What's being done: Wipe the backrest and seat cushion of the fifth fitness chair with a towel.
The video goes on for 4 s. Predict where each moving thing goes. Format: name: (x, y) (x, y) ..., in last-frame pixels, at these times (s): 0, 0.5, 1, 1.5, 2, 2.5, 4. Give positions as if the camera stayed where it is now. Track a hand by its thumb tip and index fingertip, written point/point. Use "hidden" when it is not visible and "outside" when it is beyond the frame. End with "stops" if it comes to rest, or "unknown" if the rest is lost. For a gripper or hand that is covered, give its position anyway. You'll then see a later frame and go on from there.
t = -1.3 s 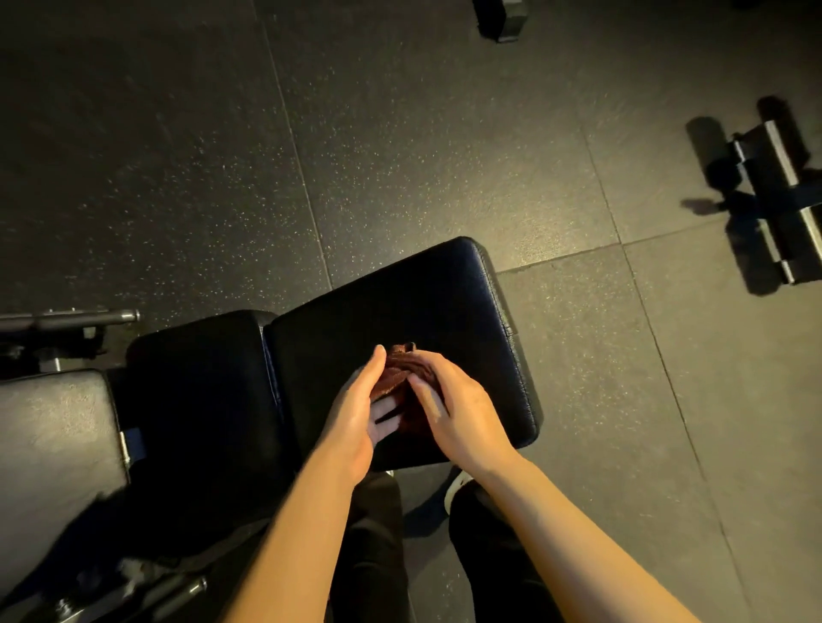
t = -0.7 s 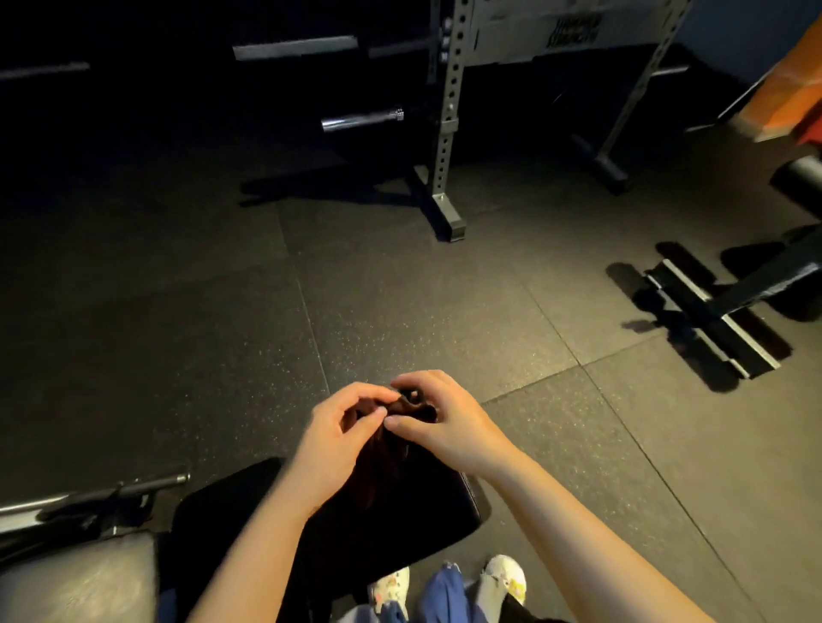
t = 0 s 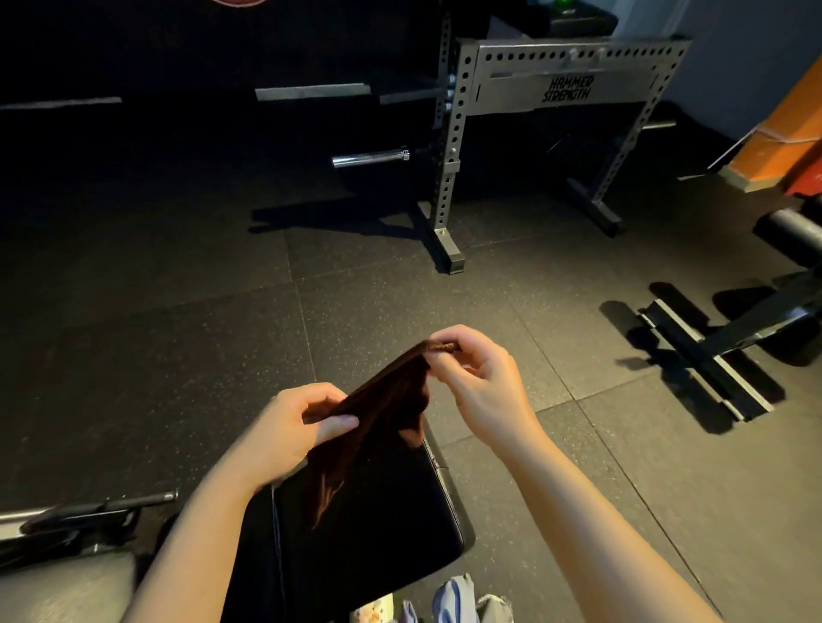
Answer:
dark brown towel: (372, 417) (462, 424) outside outside outside outside outside
left hand: (355, 421)/(362, 416) (395, 438)/(389, 435) outside outside outside outside outside
right hand: (425, 351)/(416, 357) (549, 346)/(556, 348) outside outside outside outside outside

